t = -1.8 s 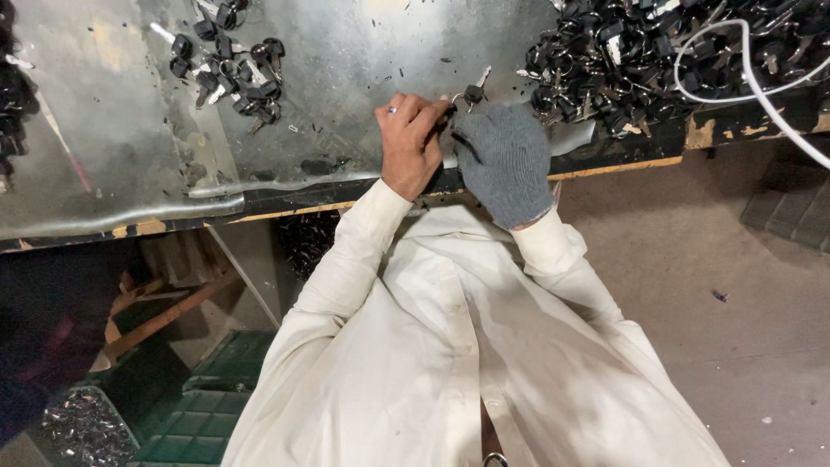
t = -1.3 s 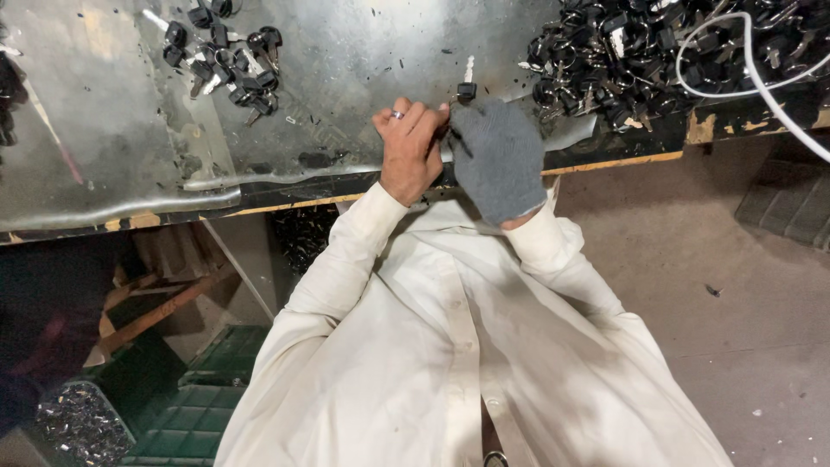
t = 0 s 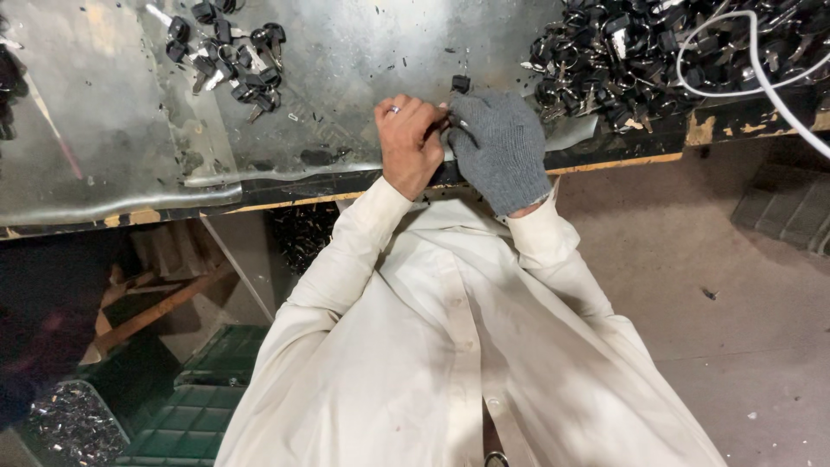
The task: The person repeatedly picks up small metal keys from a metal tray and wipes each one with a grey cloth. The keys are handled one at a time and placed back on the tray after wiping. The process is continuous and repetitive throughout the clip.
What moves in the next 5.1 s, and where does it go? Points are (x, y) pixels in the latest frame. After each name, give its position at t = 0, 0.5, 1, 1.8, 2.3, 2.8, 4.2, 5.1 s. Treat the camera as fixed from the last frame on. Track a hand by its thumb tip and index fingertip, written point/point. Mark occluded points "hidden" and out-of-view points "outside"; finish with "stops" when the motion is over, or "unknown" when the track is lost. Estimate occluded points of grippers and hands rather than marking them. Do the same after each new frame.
hand knife with wrapped handle: (464, 131) (456, 148) (448, 161) (483, 115) (521, 128) (525, 94) (468, 142) (529, 146)
black-headed keys on a ring: (458, 93) (448, 101) (427, 112) (471, 44) (489, 20) (475, 95) (449, 93) (274, 12)
left hand: (428, 125)/(443, 116) (432, 127)/(410, 91) (421, 133)/(406, 100) (428, 94)/(429, 74) (471, 26)/outside (448, 112)/(462, 83) (422, 122)/(433, 92) (388, 64)/(388, 16)
right hand: (457, 133)/(455, 108) (449, 135)/(449, 110) (436, 154)/(436, 129) (470, 131)/(493, 83) (489, 133)/(516, 106) (501, 95)/(537, 51) (461, 140)/(463, 114) (514, 143)/(548, 82)

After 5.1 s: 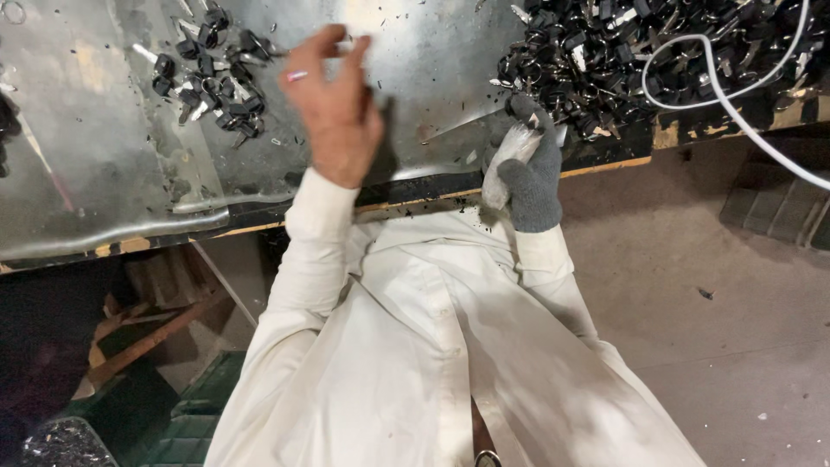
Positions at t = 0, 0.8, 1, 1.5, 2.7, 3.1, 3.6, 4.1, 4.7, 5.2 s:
hand knife with wrapped handle: (510, 158) (469, 170) (500, 124) (475, 129) (449, 149) (456, 171) (462, 157) (444, 146) (450, 139) (439, 148)
black-headed keys on a ring: hidden (440, 177) (470, 113) (459, 123) (440, 106) (436, 108) (433, 107) (433, 111) (420, 107) (425, 110)
left hand: (368, 88)/(363, 45) (441, 173)/(445, 159) (442, 139)/(466, 104) (429, 138)/(443, 116) (423, 133)/(428, 123) (421, 130)/(445, 97) (425, 127)/(421, 118) (419, 131)/(425, 125) (413, 128)/(414, 115) (420, 134)/(426, 118)
right hand: (494, 156)/(525, 96) (438, 180)/(452, 141) (479, 131)/(493, 93) (468, 123)/(471, 92) (443, 147)/(436, 125) (448, 176)/(443, 150) (449, 159)/(453, 134) (439, 144)/(429, 119) (439, 140)/(443, 117) (434, 140)/(433, 129)

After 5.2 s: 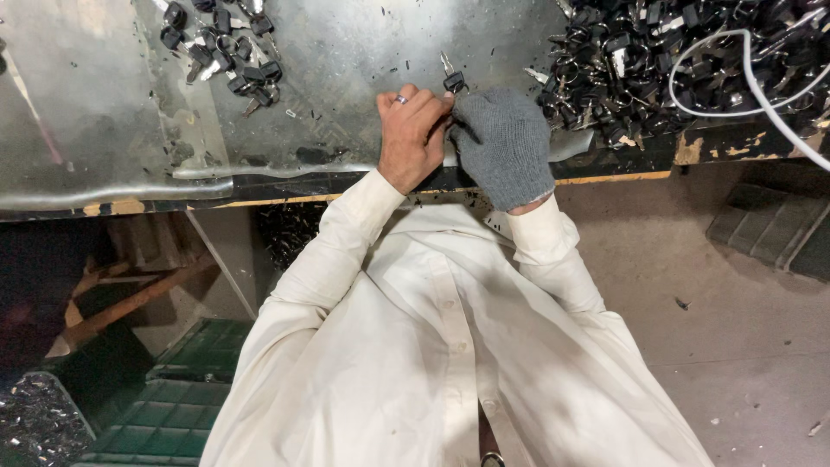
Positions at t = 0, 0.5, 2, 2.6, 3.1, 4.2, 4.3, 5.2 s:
hand knife with wrapped handle: (464, 130) (468, 137) (474, 132) (509, 137) (527, 131) (508, 147) (510, 152) (482, 119)
black-headed keys on a ring: (453, 88) (452, 89) (438, 94) (373, 69) hidden hidden hidden hidden
black-headed keys on a ring: hidden hidden hidden hidden hidden (475, 144) (473, 150) (473, 84)
left hand: (443, 113)/(452, 97) (440, 112)/(428, 72) (430, 107)/(433, 87) (348, 85)/(338, 43) outside (474, 145)/(491, 128) (474, 148)/(493, 133) (450, 105)/(457, 95)
right hand: (460, 121)/(461, 109) (464, 137)/(463, 115) (467, 132)/(482, 96) (529, 102)/(521, 78) (505, 147)/(539, 78) (480, 142)/(494, 111) (480, 148)/(496, 118) (477, 118)/(479, 96)

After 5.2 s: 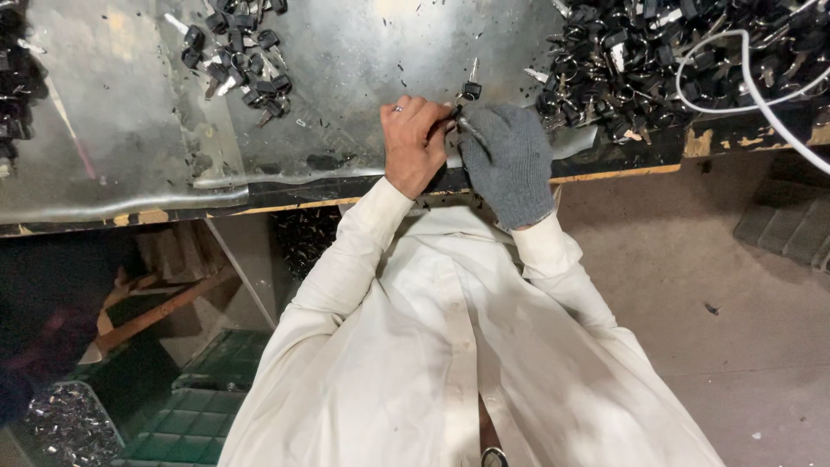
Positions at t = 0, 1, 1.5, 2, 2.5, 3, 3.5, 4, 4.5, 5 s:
hand knife with wrapped handle: (472, 132) (452, 148) (462, 152) (471, 140) (450, 154) (476, 145) (468, 160) (452, 143) (481, 146) (486, 135)
black-headed keys on a ring: (464, 100) (459, 99) (452, 101) (459, 109) (452, 109) (447, 115) (450, 96) (440, 114) (446, 128) (468, 98)
left hand: (444, 120)/(449, 111) (432, 137)/(446, 100) (431, 125)/(434, 94) (435, 136)/(437, 112) (430, 141)/(427, 106) (448, 147)/(452, 105) (446, 107)/(434, 79) (426, 129)/(425, 123) (439, 138)/(443, 116) (457, 112)/(458, 98)
right hand: (467, 131)/(468, 111) (454, 149)/(451, 130) (459, 147)/(458, 121) (462, 148)/(463, 123) (444, 149)/(444, 125) (468, 142)/(473, 126) (464, 162)/(466, 138) (448, 148)/(447, 120) (455, 150)/(474, 113) (481, 140)/(502, 97)

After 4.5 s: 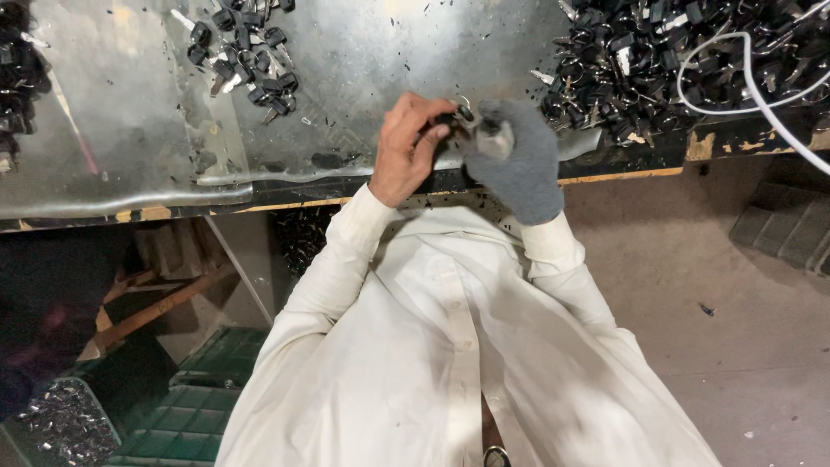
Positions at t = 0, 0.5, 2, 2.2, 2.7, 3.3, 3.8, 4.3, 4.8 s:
hand knife with wrapped handle: (492, 136) (498, 124) (484, 127) (476, 137) (478, 160) (511, 142) (517, 125) (471, 137) (465, 137)
black-headed keys on a ring: (456, 117) (480, 87) (471, 101) (469, 96) (456, 97) (453, 128) (466, 96) (455, 97) (467, 92)
left hand: (449, 127)/(455, 104) (467, 102)/(469, 87) (440, 128)/(461, 107) (440, 132)/(458, 110) (439, 116)/(439, 93) (444, 143)/(432, 98) (442, 116)/(451, 102) (438, 121)/(448, 109) (435, 122)/(455, 99)
right hand: (465, 140)/(486, 102) (492, 130)/(517, 86) (474, 142)/(472, 118) (466, 133)/(468, 118) (471, 163)/(476, 138) (510, 132)/(515, 73) (497, 115)/(520, 84) (464, 136)/(465, 115) (466, 146)/(471, 113)

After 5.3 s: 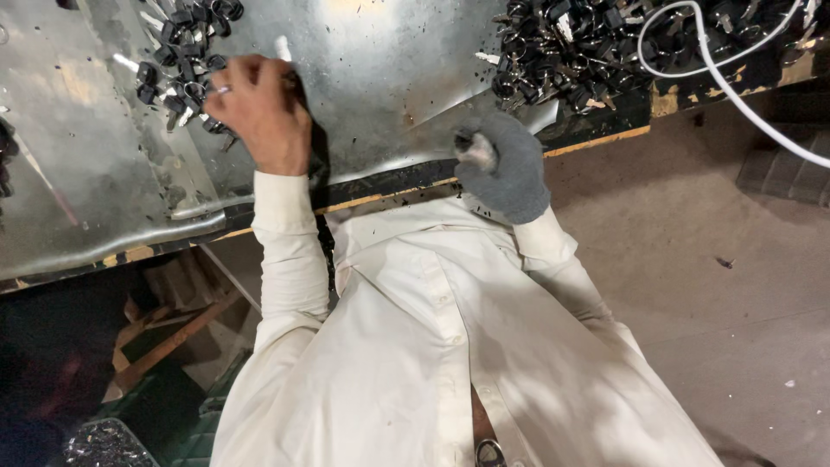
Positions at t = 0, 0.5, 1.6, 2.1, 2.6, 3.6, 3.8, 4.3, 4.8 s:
hand knife with wrapped handle: (475, 149) (511, 136) (433, 135) (436, 132) (423, 138) (416, 153) (412, 152) (418, 127) (400, 172)
black-headed keys on a ring: (288, 75) (236, 75) stops
black-headed keys on a ring: hidden hidden (408, 102) (406, 99) (406, 98) (405, 101) (407, 98) (399, 93) (379, 100)
right hand: (462, 162)/(464, 132) (483, 148)/(511, 104) (429, 138)/(432, 108) (425, 128)/(429, 109) (416, 137)/(411, 121) (414, 152)/(408, 127) (411, 149)/(401, 123) (407, 131)/(402, 110) (392, 165)/(379, 143)

